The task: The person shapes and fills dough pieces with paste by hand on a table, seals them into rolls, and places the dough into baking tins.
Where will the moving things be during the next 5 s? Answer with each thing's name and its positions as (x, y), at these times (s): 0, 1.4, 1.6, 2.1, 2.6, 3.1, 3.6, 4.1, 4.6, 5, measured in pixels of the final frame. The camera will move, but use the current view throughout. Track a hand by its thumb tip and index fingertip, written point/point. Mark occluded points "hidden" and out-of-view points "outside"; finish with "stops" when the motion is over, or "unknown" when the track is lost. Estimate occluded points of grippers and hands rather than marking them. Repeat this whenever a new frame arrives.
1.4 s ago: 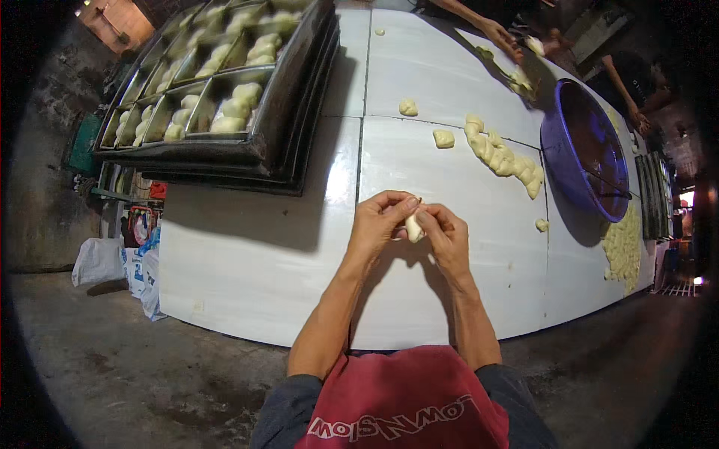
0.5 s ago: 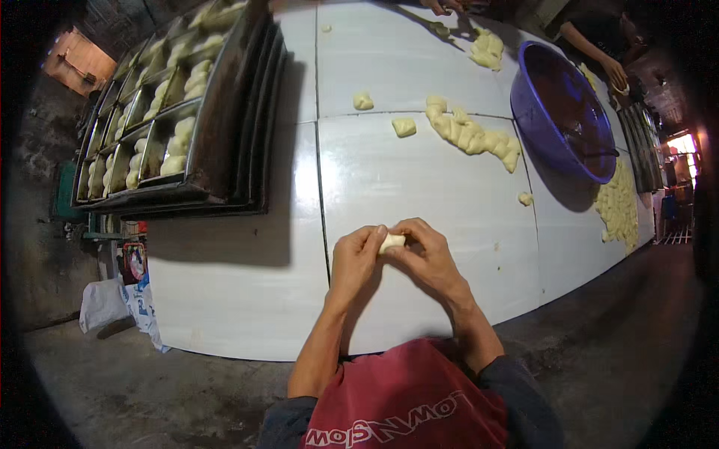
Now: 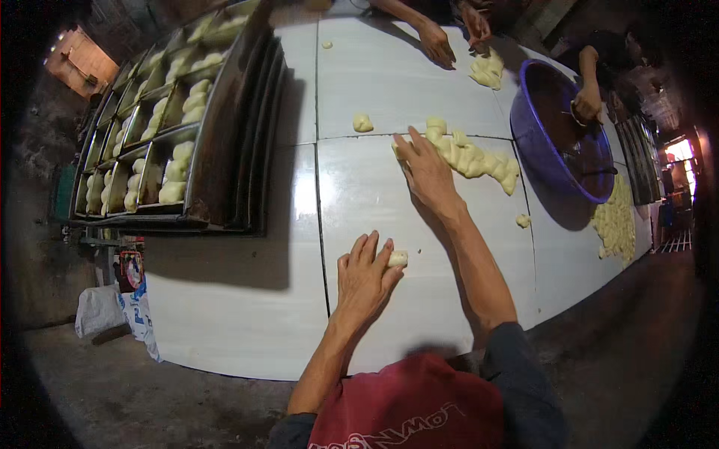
pale dough piece: (400, 149) (570, 148) (554, 159) (533, 168) (390, 221) (382, 242) (388, 237) (387, 250) (395, 239) (392, 240)
left hand: (395, 268)/(388, 244) (430, 242)/(423, 226) (425, 239)/(422, 227) (473, 221)/(471, 209) (370, 222)/(376, 216) (377, 218)/(379, 214) (380, 235)/(384, 225) (391, 242)/(393, 235) (383, 233)/(379, 219) (391, 246)/(383, 226)
right hand: (405, 159)/(399, 143) (573, 143)/(568, 141) (551, 162)/(546, 153) (538, 148)/(533, 149) (397, 235)/(398, 196) (383, 233)/(379, 226) (384, 244)/(391, 228) (393, 230)/(399, 225) (405, 230)/(401, 226) (512, 176)/(521, 177)

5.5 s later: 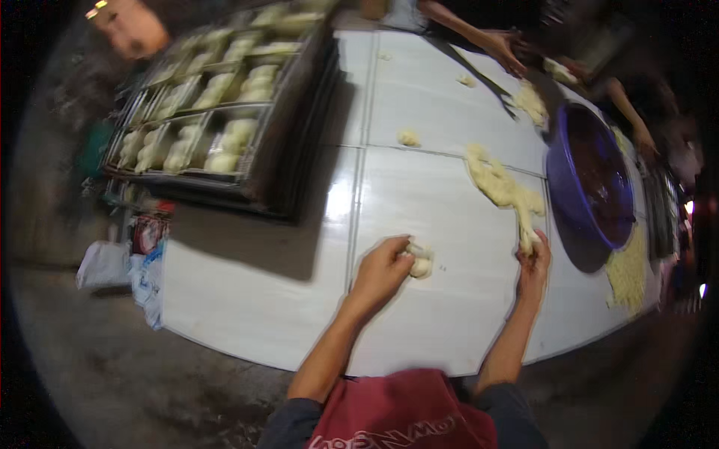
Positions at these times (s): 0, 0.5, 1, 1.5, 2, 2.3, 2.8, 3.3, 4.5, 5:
pale dough piece: (528, 240) (529, 239) (516, 283) (516, 254) (557, 210) (599, 186) (576, 192) (539, 198) (424, 231) (427, 230)
left hand: (409, 258)/(407, 239) (467, 252)/(467, 231) (509, 272)/(509, 261) (511, 248)/(503, 223) (520, 255)/(502, 209) (461, 246)/(461, 233) (444, 265)/(449, 258) (484, 235)/(487, 229) (424, 223)/(425, 218) (422, 231)/(427, 222)
right hand: (537, 241)/(533, 232) (522, 237)/(529, 233) (516, 289)/(520, 279) (507, 252)/(514, 248) (570, 221)/(565, 199) (598, 186)/(599, 183) (582, 201)/(580, 195) (548, 177)/(542, 175) (431, 234)/(427, 226) (428, 235)/(433, 223)

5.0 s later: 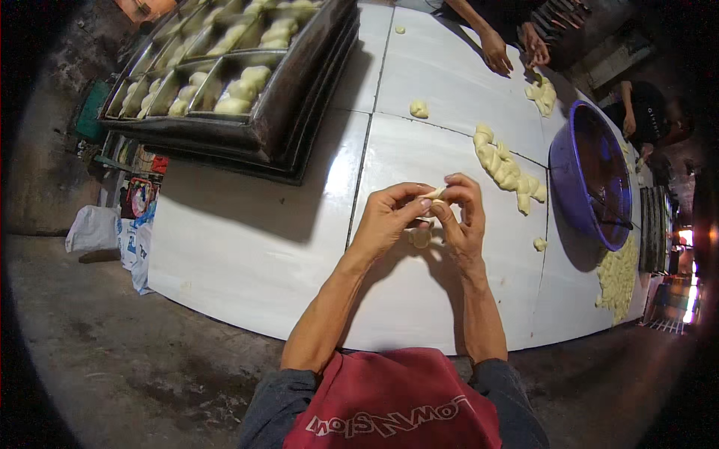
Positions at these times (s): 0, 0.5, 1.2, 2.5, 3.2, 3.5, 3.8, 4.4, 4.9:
pale dough piece: (420, 238) (420, 238) (418, 240) (409, 261) (418, 237) (419, 239) (419, 242) (128, 54) hidden
pale dough piece: (423, 222) (423, 222) (423, 222) (423, 222) (423, 222) (421, 226) (419, 229) (145, 40) hidden
pale dough piece: (433, 200) (423, 215) (426, 207) (426, 207) (426, 207) (418, 209) (422, 215) (151, 32) (185, 24)
left hand: (427, 199)/(432, 193) (426, 202)/(426, 197) (409, 238)/(402, 223) (413, 254)/(411, 252) (411, 240)/(398, 211) (368, 262)/(353, 233) (309, 278)/(306, 258) (188, 256)/(190, 251) (192, 263)/(193, 257)
right hand: (433, 205)/(440, 193) (431, 215)/(434, 197) (430, 234)/(429, 243) (423, 260)/(420, 252) (428, 219)/(448, 195) (409, 216)/(427, 198) (414, 219)/(418, 212) (139, 54)/(169, 34) (180, 42)/(195, 39)

